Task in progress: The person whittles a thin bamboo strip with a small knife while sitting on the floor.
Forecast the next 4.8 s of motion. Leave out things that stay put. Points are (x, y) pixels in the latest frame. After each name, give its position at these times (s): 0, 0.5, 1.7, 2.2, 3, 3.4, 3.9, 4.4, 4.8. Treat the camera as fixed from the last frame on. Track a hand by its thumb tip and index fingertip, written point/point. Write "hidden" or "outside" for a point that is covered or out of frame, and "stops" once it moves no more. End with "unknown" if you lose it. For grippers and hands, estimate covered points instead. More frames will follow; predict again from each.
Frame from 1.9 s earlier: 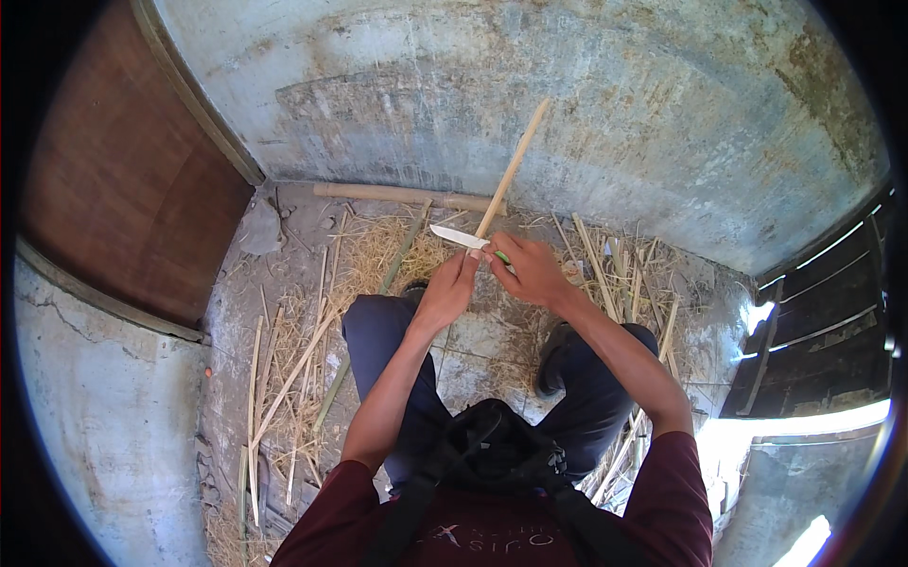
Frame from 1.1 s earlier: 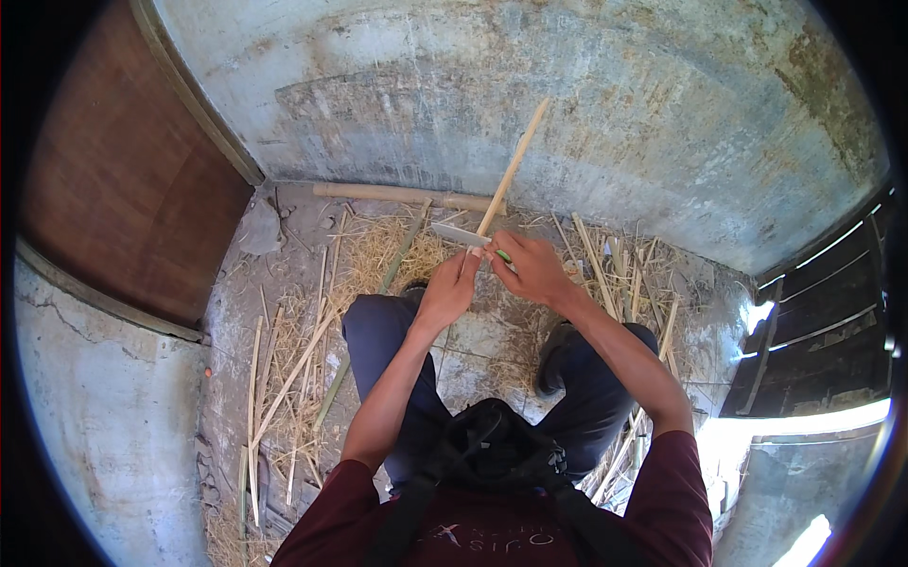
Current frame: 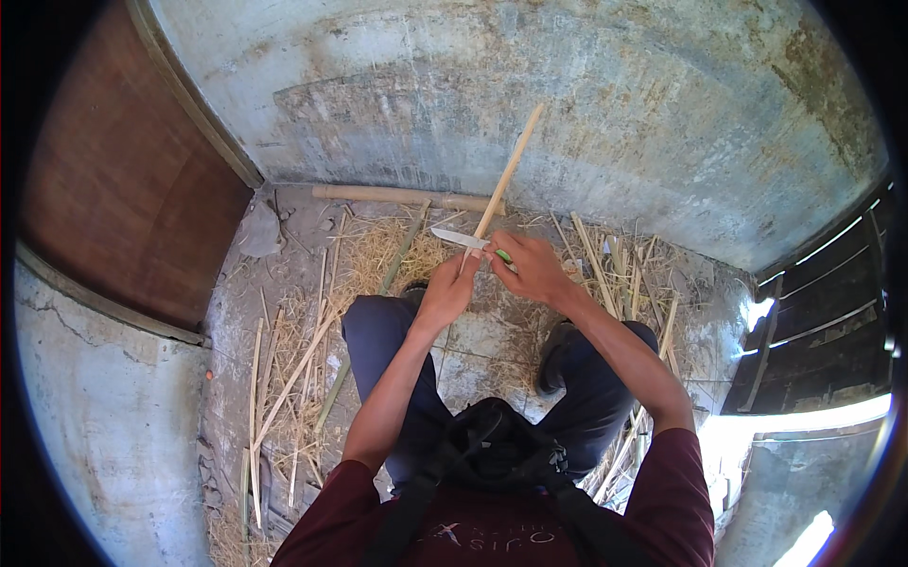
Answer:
thin pale bamboo strip: (484, 225) (482, 224) (487, 227) (494, 237) (483, 255) (485, 270) (491, 276) (497, 285) (491, 262)
small green-handled knife: (480, 244) (481, 238) (525, 202) (534, 199) (526, 208) (555, 189) (568, 169) (581, 173) (575, 220)
left hand: (475, 252)/(479, 267) (477, 255)/(475, 272) (478, 260)/(473, 283) (481, 282)/(470, 294) (470, 303)/(458, 312) (470, 318)/(457, 330) (476, 323)/(462, 333) (475, 330)/(463, 338) (470, 309)/(462, 329)
right hand: (492, 256)/(495, 248) (495, 250)/(498, 244) (529, 213)/(535, 209) (536, 209)/(541, 204) (537, 213)/(542, 211) (557, 196)/(562, 193) (570, 179)/(577, 176) (581, 178)/(586, 175) (569, 224)/(573, 214)

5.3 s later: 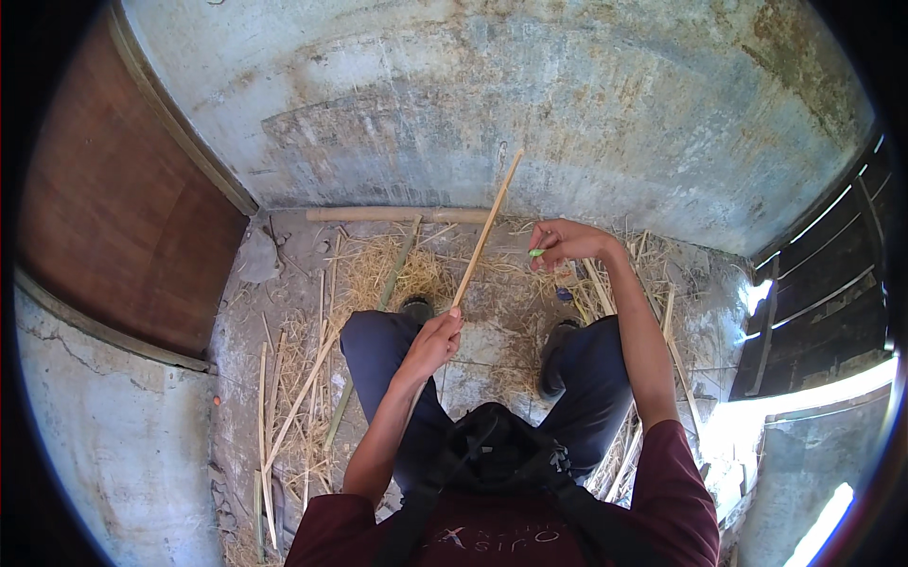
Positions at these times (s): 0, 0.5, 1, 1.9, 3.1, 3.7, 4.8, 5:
thin pale bamboo strip: (471, 266) (471, 267) (476, 257) (473, 230) (467, 232) stops
small green-handled knife: (538, 252) (563, 211) (586, 178) (475, 248) (458, 267) stops
left hand: (456, 306)/(453, 334) (457, 307)/(453, 333) (462, 304)/(453, 321) (465, 272)/(467, 283) (455, 269)/(460, 289) (456, 271)/(465, 288) stops
right hand: (544, 258)/(534, 246) (559, 219)/(560, 209) (573, 175)/(582, 174) (485, 259)/(490, 247) (472, 281)/(478, 268) (471, 283)/(475, 273) stops

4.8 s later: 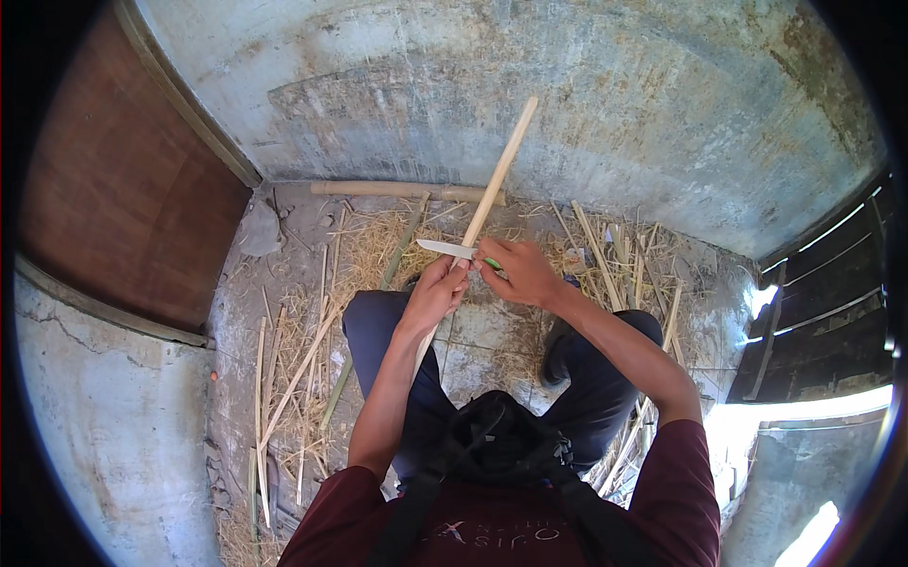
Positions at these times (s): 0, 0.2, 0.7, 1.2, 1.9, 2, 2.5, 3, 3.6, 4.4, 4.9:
small green-handled knife: (467, 252) (467, 252) (467, 252) (470, 245) (467, 249) (469, 248) (472, 242) (471, 246) (472, 242) (473, 239) (479, 226)
right hand: (483, 267)/(484, 258) (482, 268)/(484, 259) (481, 267)/(483, 256) (482, 261)/(486, 252) (484, 265)/(479, 251) (484, 265)/(479, 251) (485, 258)/(487, 247) (485, 260)/(484, 248) (486, 257)/(487, 246) (487, 252)/(488, 247) (493, 237)/(499, 234)

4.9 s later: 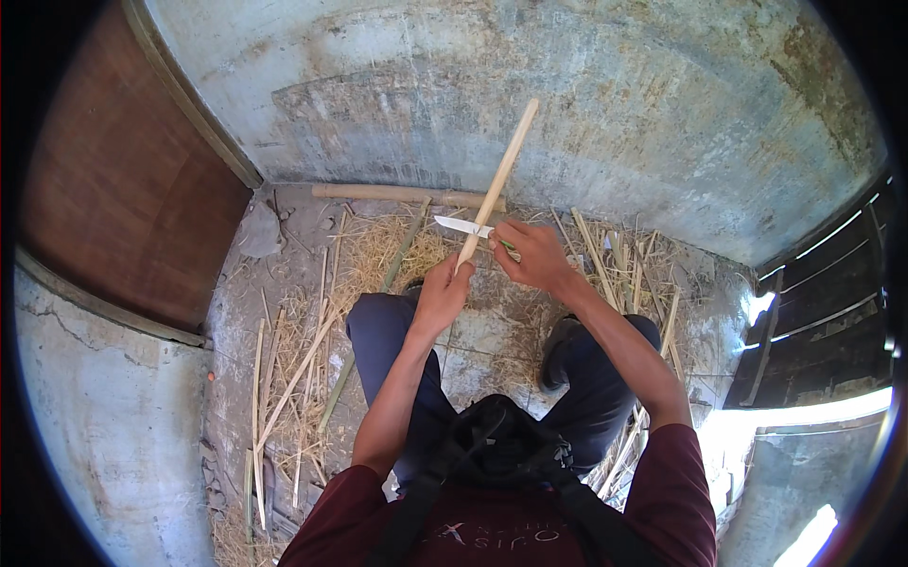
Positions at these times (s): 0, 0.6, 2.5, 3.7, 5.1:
thin pale bamboo strip: (482, 217) (495, 241) (494, 249) stops
small green-handled knife: (482, 231) (562, 175) (523, 196) stops
left hand: (469, 262)/(467, 276) (476, 287)/(474, 295) (478, 278)/(484, 267) (485, 294)/(484, 278) (466, 316)/(469, 323)
right hand: (496, 242)/(502, 239) (566, 184)/(572, 185) (507, 220)/(525, 198) (504, 225)/(521, 199) (509, 217)/(523, 198)

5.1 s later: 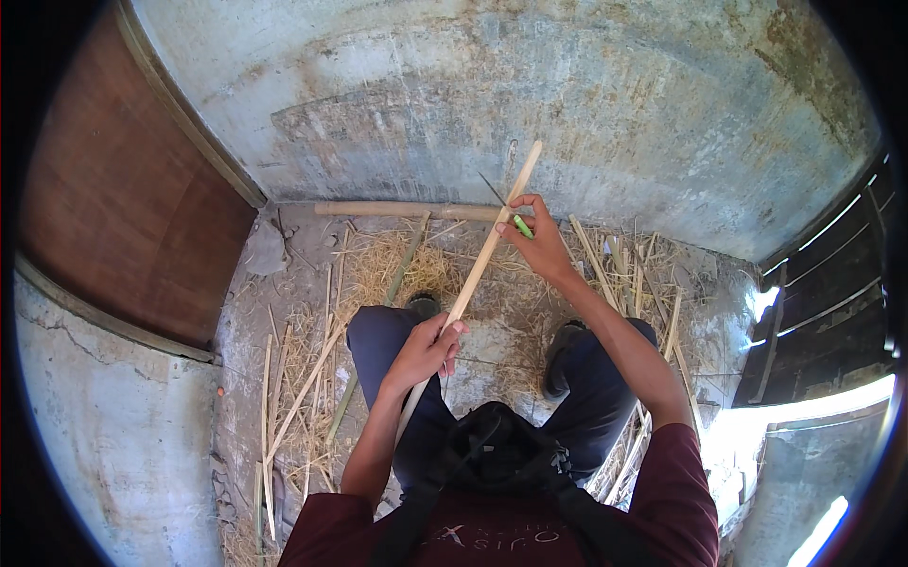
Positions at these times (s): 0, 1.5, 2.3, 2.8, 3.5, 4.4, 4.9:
thin pale bamboo strip: (482, 261) (497, 242) (498, 227) (467, 231) (450, 236) stops
small green-handled knife: (509, 210) (536, 187) (548, 139) (516, 140) (489, 211) (443, 301) (449, 306)
left hand: (462, 325)/(466, 332) (456, 327)/(467, 330) (455, 363)/(454, 344) (429, 364)/(438, 353) (429, 350)/(437, 344) (436, 349)/(441, 347) (436, 348)/(442, 348)
right hand: (501, 227)/(514, 208) (520, 202)/(533, 189) (528, 157)/(544, 148) (502, 156)/(516, 147) (488, 220)/(489, 211) (463, 309)/(459, 291) (476, 308)/(469, 299)

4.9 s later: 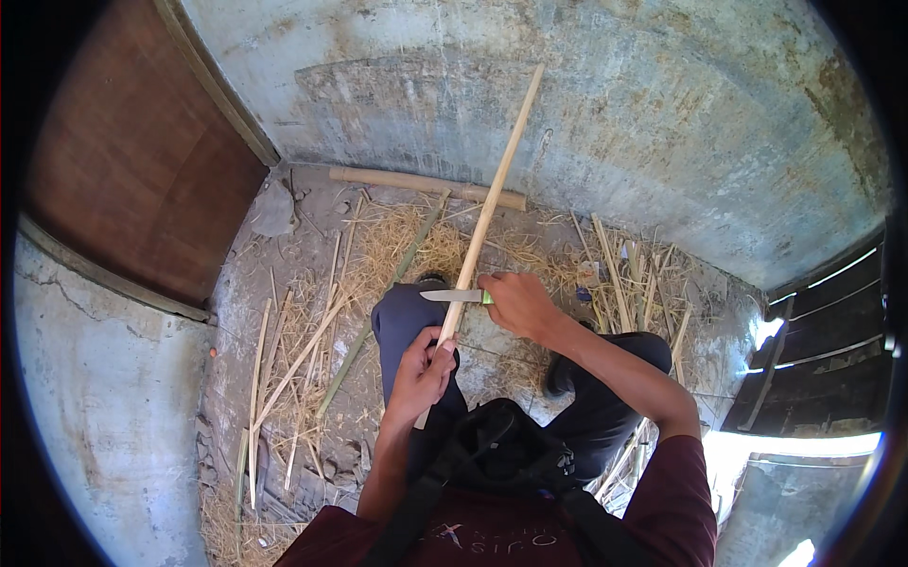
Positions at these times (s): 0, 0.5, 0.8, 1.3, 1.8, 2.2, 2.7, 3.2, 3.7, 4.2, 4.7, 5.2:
small green-handled knife: (467, 296) (477, 273) (482, 266) (486, 254) (478, 260) (480, 254) (470, 275) (474, 261) (491, 236) stops
right hand: (495, 302)/(489, 291) (503, 285)/(502, 276) (506, 279)/(507, 273) (508, 268)/(510, 264) (502, 271)/(502, 266) (505, 266)/(506, 263) (500, 274)/(500, 269) (502, 267)/(502, 261) (510, 251)/(510, 246) (511, 249)/(512, 245) stops

